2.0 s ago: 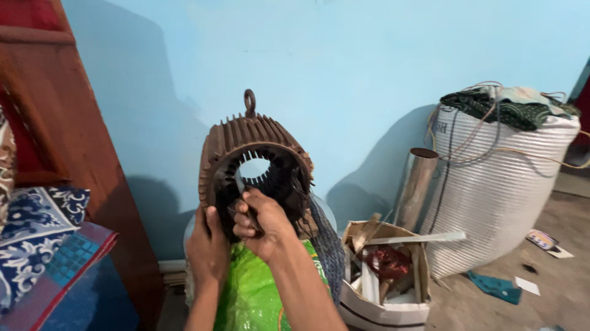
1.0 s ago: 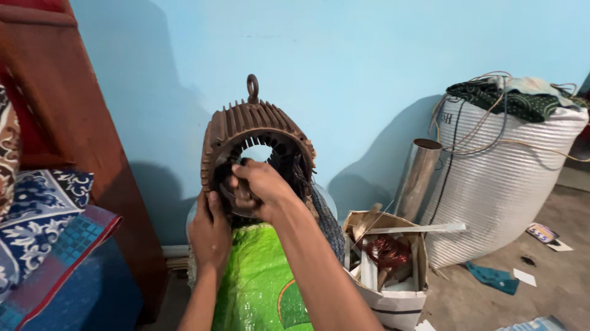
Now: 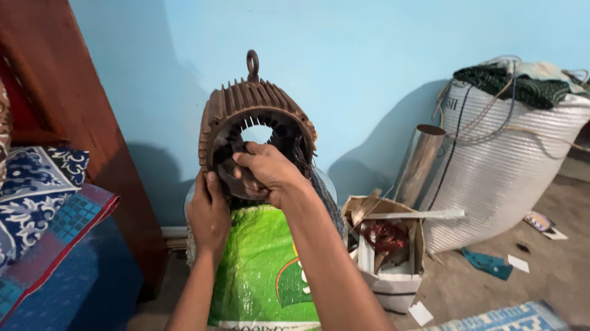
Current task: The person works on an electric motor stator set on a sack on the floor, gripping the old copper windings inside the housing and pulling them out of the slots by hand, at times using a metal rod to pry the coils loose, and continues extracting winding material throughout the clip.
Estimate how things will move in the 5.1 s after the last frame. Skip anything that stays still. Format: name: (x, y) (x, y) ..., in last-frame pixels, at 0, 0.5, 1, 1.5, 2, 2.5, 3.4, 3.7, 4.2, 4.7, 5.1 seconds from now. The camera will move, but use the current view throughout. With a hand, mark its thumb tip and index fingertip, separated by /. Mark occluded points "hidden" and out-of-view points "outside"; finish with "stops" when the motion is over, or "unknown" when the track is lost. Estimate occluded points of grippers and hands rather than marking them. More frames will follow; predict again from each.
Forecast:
flat metal scraping blade: (243, 161) (255, 170) (252, 165) (252, 168) (244, 168) (241, 161) (265, 191) (286, 183) (253, 162) (248, 157) (251, 163)
right hand: (235, 155)/(241, 160) (257, 162)/(257, 163) (252, 157)/(253, 162) (244, 160)/(241, 154) (234, 161)/(237, 157) (233, 151)/(237, 156) (264, 199)/(260, 173) (290, 201)/(287, 174) (257, 185)/(259, 157) (242, 172)/(261, 150) (249, 181)/(255, 174)

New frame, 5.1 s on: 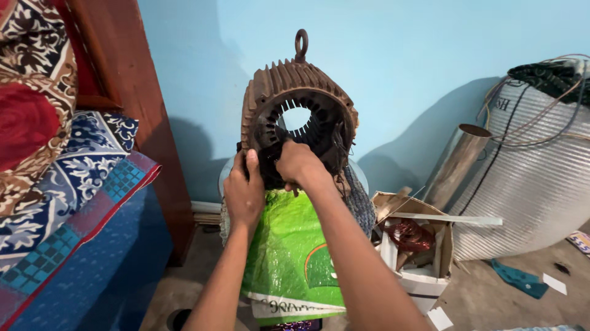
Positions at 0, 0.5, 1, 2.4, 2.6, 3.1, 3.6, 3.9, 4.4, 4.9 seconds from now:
flat metal scraping blade: (285, 147) (286, 144) (282, 139) (286, 144) (291, 161) (289, 158) (292, 162) (288, 149) (289, 157) (292, 161)
right hand: (282, 164)/(287, 159) (279, 164)/(286, 150) (283, 150)/(288, 143) (282, 162)/(283, 157) (287, 174)/(294, 156) (294, 193)/(296, 154) (295, 196)/(296, 160) (282, 167)/(291, 144) (290, 177)/(293, 144) (298, 192)/(299, 154)

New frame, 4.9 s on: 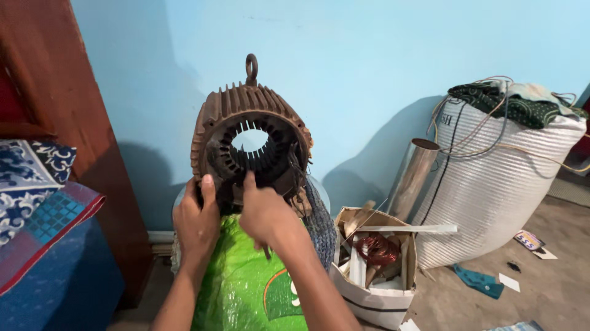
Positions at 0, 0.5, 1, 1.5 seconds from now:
flat metal scraping blade: (251, 184) (249, 182) (250, 187) (245, 173)
left hand: (208, 177)/(206, 178) (207, 178)/(206, 179) (208, 177)/(191, 165) (209, 178)/(196, 165)
right hand: (257, 216)/(258, 176) (255, 215)/(258, 178) (248, 198)/(247, 175) (236, 186)/(248, 182)

